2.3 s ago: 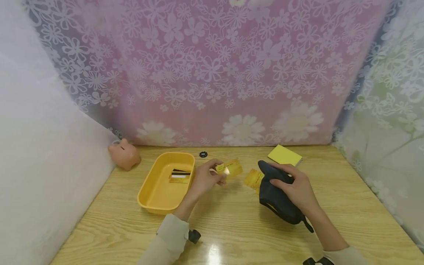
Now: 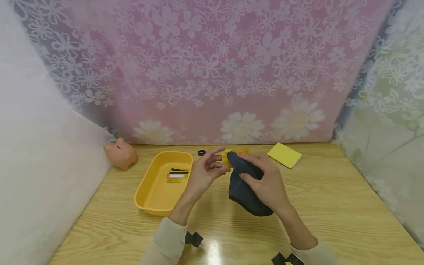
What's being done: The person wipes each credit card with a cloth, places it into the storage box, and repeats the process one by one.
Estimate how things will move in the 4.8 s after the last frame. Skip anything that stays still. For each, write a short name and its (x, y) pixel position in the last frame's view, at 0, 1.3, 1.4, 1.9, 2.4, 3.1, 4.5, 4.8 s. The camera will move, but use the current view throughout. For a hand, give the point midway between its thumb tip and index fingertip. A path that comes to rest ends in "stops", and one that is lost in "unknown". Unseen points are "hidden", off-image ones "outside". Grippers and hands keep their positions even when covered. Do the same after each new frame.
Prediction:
dark gray cloth: (248, 186) (269, 178) (266, 177) (243, 192) (249, 187) (273, 176) (268, 177) (268, 177)
left hand: (230, 158) (227, 157) (227, 157) (231, 160) (232, 161) (226, 158) (222, 157) (221, 155)
right hand: (244, 164) (268, 154) (264, 155) (236, 171) (243, 167) (270, 153) (266, 154) (265, 154)

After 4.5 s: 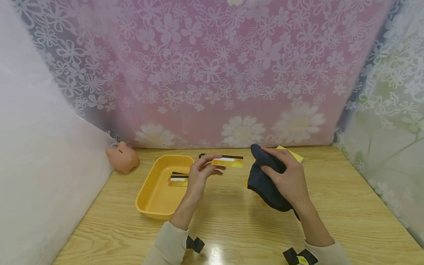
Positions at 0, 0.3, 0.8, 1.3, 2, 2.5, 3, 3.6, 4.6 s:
dark gray cloth: (269, 180) (269, 180) (265, 182) (246, 192) (256, 187) (268, 180) (245, 192) (253, 188) (250, 188)
yellow credit card: (227, 161) (229, 162) (232, 159) (239, 159) (236, 163) (236, 161) (241, 159) (235, 163) (236, 162)
left hand: (223, 160) (222, 158) (225, 157) (232, 161) stops
right hand: (266, 157) (265, 157) (261, 159) (240, 172) (253, 164) (267, 157) (239, 171) (249, 166) (247, 168)

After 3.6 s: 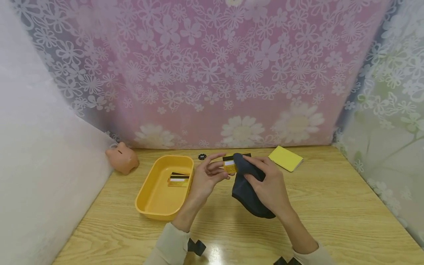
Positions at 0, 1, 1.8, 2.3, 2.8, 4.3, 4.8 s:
dark gray cloth: (252, 188) (249, 188) (257, 185) (271, 181) (289, 189) (318, 205) (315, 205)
yellow credit card: (234, 163) (235, 162) (233, 162) (231, 162) (203, 163) (176, 182) (178, 180)
left hand: (231, 163) (231, 162) (229, 161) (223, 161) (197, 162) (172, 175) (182, 166)
right hand: (248, 166) (246, 168) (253, 164) (268, 158) (284, 165) (310, 176) (307, 177)

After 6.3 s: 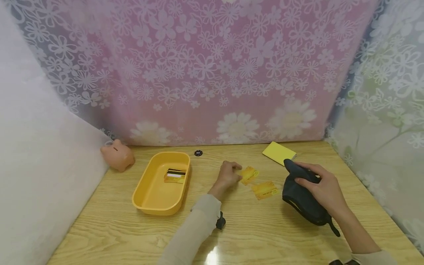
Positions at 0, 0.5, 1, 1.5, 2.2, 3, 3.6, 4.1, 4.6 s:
dark gray cloth: (305, 194) (306, 196) (306, 196) (305, 196) (299, 194) (266, 190) (240, 192) (251, 191) (265, 189)
yellow credit card: (248, 175) (246, 174) (243, 174) (244, 175) (240, 174) (231, 170) stops
left hand: (246, 172) (245, 176) (243, 174) (242, 176) (238, 171) (226, 169) (229, 167) (228, 168) (224, 167)
right hand: (299, 170) (299, 171) (300, 171) (298, 171) (293, 169) (259, 167) (233, 171) (245, 168) (260, 165)

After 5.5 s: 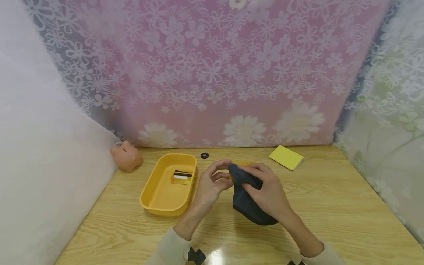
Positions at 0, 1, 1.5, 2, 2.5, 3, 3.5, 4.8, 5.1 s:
dark gray cloth: (252, 196) (265, 193) (249, 202) (271, 196) (273, 196) (272, 194) (266, 195) (254, 196) (265, 194)
yellow credit card: (240, 167) (230, 169) (240, 170) (228, 175) (229, 176) (233, 171) (234, 167) (235, 173) (235, 173)
left hand: (237, 170) (224, 170) (236, 174) (223, 172) (227, 174) (228, 173) (230, 169) (233, 174) (230, 174)
right hand: (245, 175) (260, 172) (242, 182) (266, 175) (268, 174) (267, 173) (260, 174) (249, 175) (260, 173)

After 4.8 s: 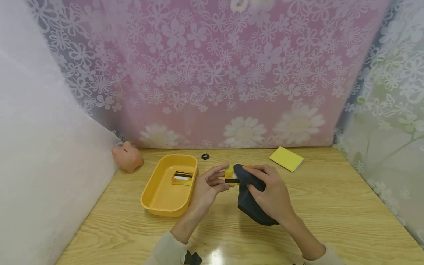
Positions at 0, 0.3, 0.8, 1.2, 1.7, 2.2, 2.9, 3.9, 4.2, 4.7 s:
dark gray cloth: (254, 197) (265, 195) (258, 199) (246, 203) (257, 199) (272, 196) (249, 204) (295, 197) (305, 200) (312, 202)
yellow credit card: (235, 174) (236, 174) (235, 176) (240, 171) (236, 177) (234, 175) (238, 174) (198, 169) (182, 165) (182, 175)
left hand: (233, 175) (231, 175) (232, 176) (234, 175) (233, 177) (228, 177) (232, 178) (194, 171) (178, 167) (177, 174)
right hand: (250, 176) (260, 174) (253, 178) (238, 183) (251, 178) (267, 175) (242, 183) (290, 175) (298, 176) (306, 177)

